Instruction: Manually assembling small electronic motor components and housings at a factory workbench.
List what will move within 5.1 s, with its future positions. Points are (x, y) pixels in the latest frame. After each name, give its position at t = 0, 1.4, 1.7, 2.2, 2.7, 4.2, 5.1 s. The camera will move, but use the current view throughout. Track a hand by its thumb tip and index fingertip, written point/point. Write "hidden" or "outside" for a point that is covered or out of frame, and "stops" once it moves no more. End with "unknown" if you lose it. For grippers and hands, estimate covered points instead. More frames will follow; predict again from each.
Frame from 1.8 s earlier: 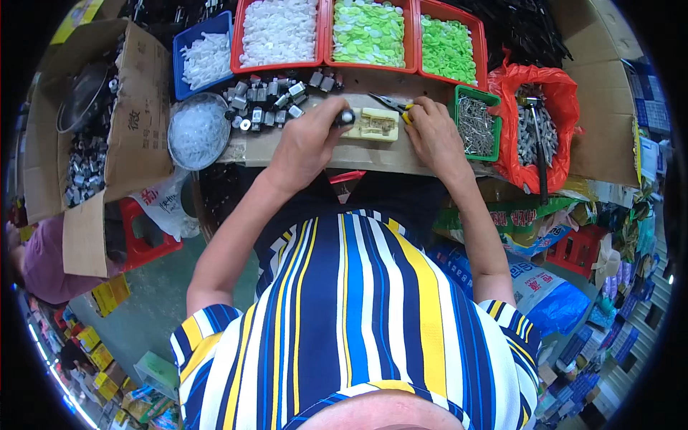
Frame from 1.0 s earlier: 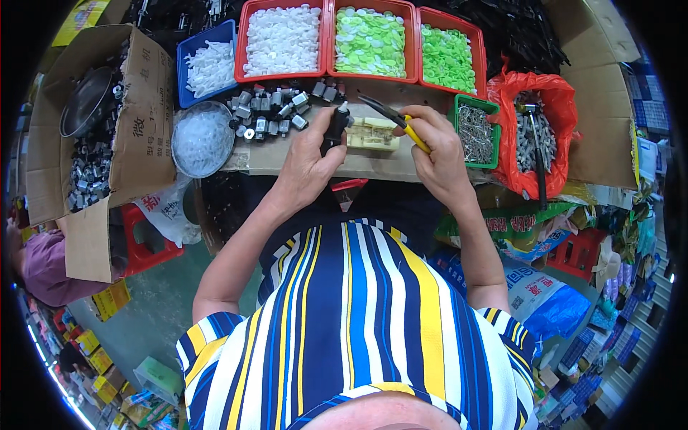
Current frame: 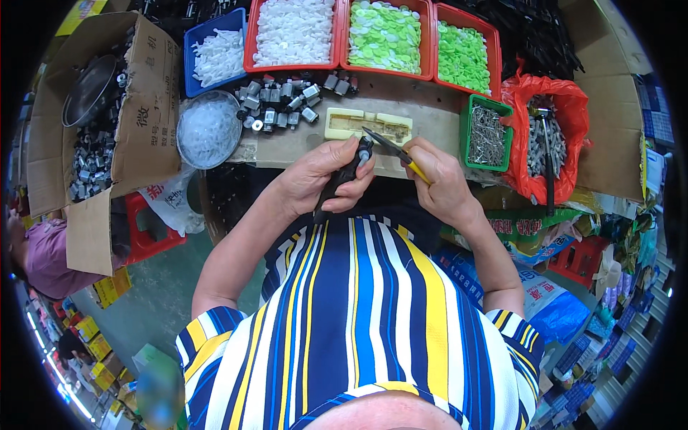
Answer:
yellow-handled pliers: (403, 155) (401, 118) (418, 110) stops
black plastic housing: hidden hidden hidden hidden hidden (358, 132) (379, 126)
small silver motor: hidden hidden hidden hidden (315, 121) (316, 127) (338, 128)
left hand: (353, 134)/(357, 174) (265, 194)/(258, 185) (294, 150)/(307, 129) (315, 135)/(314, 121) (317, 133)/(311, 117) (322, 136)/(312, 121) (323, 123)/(331, 120)
right hand: (412, 170)/(412, 166) (417, 136)/(415, 122) (429, 130)/(427, 112) (420, 77)/(418, 65) outside (402, 147)/(393, 133) (356, 151)/(361, 132)

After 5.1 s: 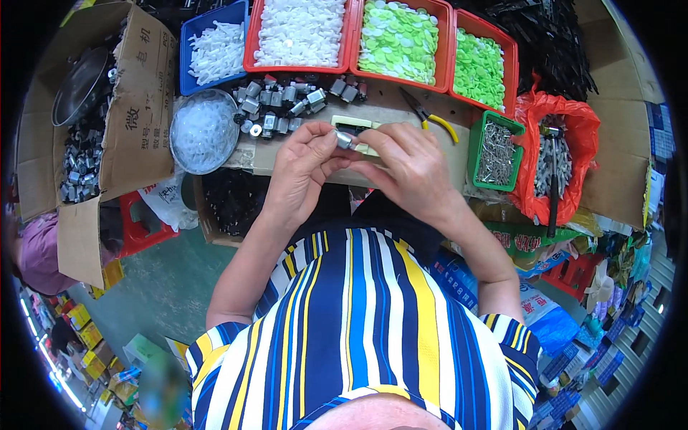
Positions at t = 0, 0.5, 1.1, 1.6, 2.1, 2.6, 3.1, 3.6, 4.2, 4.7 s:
white plastic gear: hidden hidden hidden hidden hidden hidden (394, 98) (418, 119) (411, 119) (411, 129)
thin metal pin: hidden hidden hidden hidden hidden hidden (509, 144) (431, 128) (421, 126) (414, 131)
left hand: (328, 133)/(336, 129) (328, 126)/(325, 126) (345, 127)/(340, 123) (346, 129)/(342, 125) (331, 34)/(328, 25) (335, 14)/(333, 8) (390, 94)/(391, 95) (418, 118)/(415, 119) (409, 118)/(405, 115) (410, 126)/(408, 125)
right hand: (362, 164)/(369, 146) (353, 140)/(358, 123) (352, 142)/(357, 126) (487, 127)/(493, 120) (502, 142)/(505, 140) (509, 148)/(513, 147) (496, 135)/(501, 136) (432, 135)/(443, 133) (424, 134)/(434, 129) (418, 135)/(419, 125)

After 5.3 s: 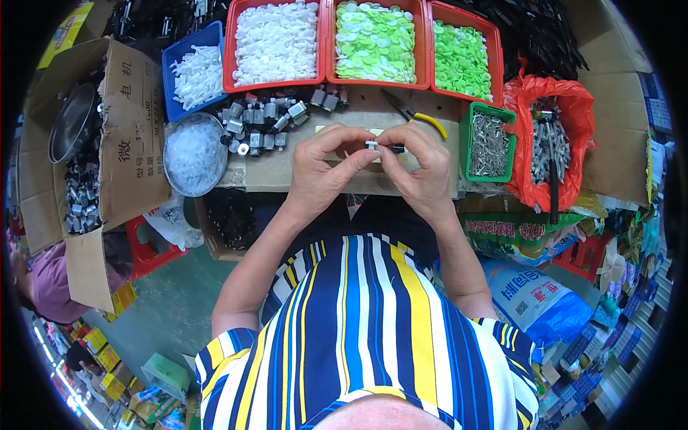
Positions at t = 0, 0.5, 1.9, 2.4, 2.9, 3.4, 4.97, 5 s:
white plastic gear: (372, 145) (346, 141) hidden (347, 142) stops
thin metal pin: (373, 146) (349, 140) hidden hidden hidden hidden hidden hidden
pale green plastic gear: hidden hidden hidden hidden (400, 99) (403, 111) (357, 141) (357, 141)
thin metal pin: hidden hidden hidden (492, 142) (408, 107) (406, 113) hidden hidden
left hand: (375, 156)/(371, 136) (345, 166)/(347, 151) (357, 116)/(355, 104) (353, 57)/(351, 51) (397, 92)/(395, 98) (401, 106)/(396, 109) (351, 170)/(354, 155) (351, 169)/(353, 155)
right hand: (379, 150)/(384, 142) (361, 145)/(361, 139) (495, 146)/(498, 141) (497, 144)/(500, 143) (416, 107)/(422, 105) (406, 116)/(418, 113) (364, 146)/(370, 140) (364, 146)/(370, 140)

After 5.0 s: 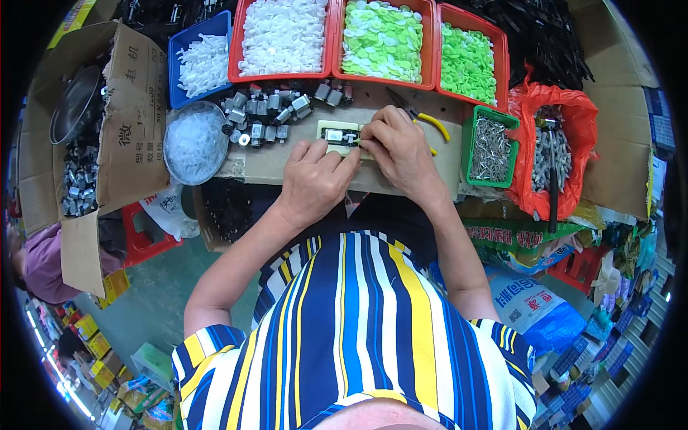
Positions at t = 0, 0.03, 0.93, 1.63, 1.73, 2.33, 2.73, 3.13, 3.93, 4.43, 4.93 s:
bright green plastic gear: hidden hidden hidden hidden hidden hidden (461, 90) (434, 101) (406, 116) (380, 125) (379, 131)
thin metal pin: hidden hidden hidden hidden hidden (489, 144) (486, 117) (443, 103) (412, 113) (383, 127) (381, 135)
left hand: (352, 166)/(355, 152) (351, 166)/(354, 152) (340, 164)/(354, 146) (397, 116)/(400, 104) (423, 100)/(423, 90) (455, 64)/(451, 61) (460, 87)/(453, 90) (424, 102)/(422, 103) (398, 109)/(404, 108) (381, 132)/(385, 108) (379, 141)/(382, 116)
right hand: (366, 143)/(372, 137) (366, 143)/(372, 138) (367, 146)/(370, 140) (495, 148)/(497, 144) (494, 147)/(496, 144) (489, 150)/(495, 149) (488, 121)/(492, 117) (445, 110)/(454, 103) (415, 117)/(418, 108) (390, 136)/(395, 126) (388, 138)/(394, 130)

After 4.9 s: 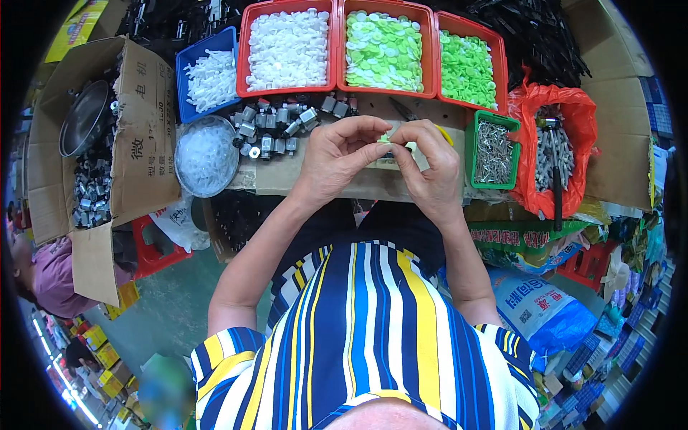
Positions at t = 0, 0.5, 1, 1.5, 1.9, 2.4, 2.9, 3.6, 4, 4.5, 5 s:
bright green plastic gear: (385, 140) (374, 147) (371, 147) (366, 150) (369, 148) stops
white plastic connecting rod: hidden hidden hidden hidden hidden hidden hidden hidden hidden (204, 60) (193, 119)
left hand: (385, 149)/(387, 125) (359, 169)/(364, 152) (362, 176)/(371, 159) (356, 176)/(369, 158) (355, 172)/(370, 155) (358, 176)/(368, 155) (307, 132)/(305, 105) (200, 82)/(199, 72) (216, 75)/(213, 73) (205, 64)/(200, 65) (193, 127)/(191, 123)
right hand: (394, 146)/(399, 138) (386, 152)/(390, 146) (383, 153)/(383, 144) (379, 156)/(378, 147) (381, 152)/(380, 143) (392, 151)/(367, 120) (445, 80)/(564, 13) (544, 168)/(547, 163) (544, 160)/(549, 149) (552, 160)/(555, 135) (546, 147)/(550, 125)

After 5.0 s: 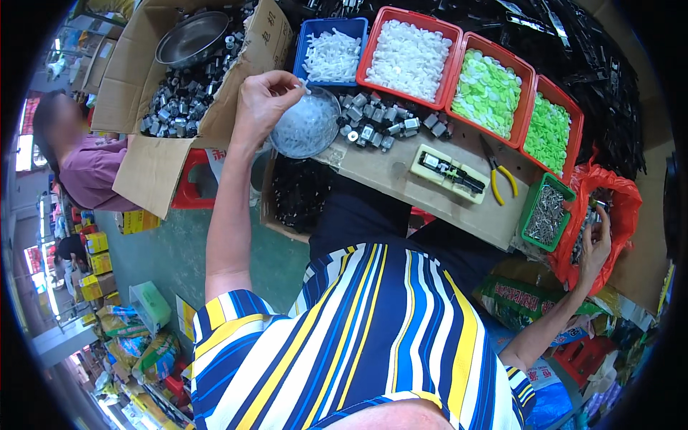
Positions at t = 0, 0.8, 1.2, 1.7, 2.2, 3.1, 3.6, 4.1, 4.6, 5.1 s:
white plastic connecting rod: (303, 85) (308, 102) (307, 96) (407, 131) (439, 147) (451, 169) (460, 173) (456, 174) (463, 178) hidden
grey plastic piston: hidden (580, 203) (551, 190) (454, 149) (467, 161) (465, 184) (476, 183) (471, 184) stops
left hand: (301, 91)/(299, 88) (309, 109)/(304, 103) (304, 106)/(301, 98) (387, 134)/(391, 121) (419, 148)/(427, 140) (440, 175)/(445, 164) (443, 177)/(454, 161) (442, 181)/(451, 165) (452, 179)/(461, 173) (451, 184)/(459, 174)
right hand: (590, 227)/(599, 207) (576, 207)/(587, 198) (548, 195)/(558, 179) (463, 155)/(465, 141) (474, 174)/(480, 159) (478, 186)/(474, 178) (489, 182)/(487, 181) (479, 186)/(481, 184) (476, 188)/(481, 188) (507, 182)/(517, 169)

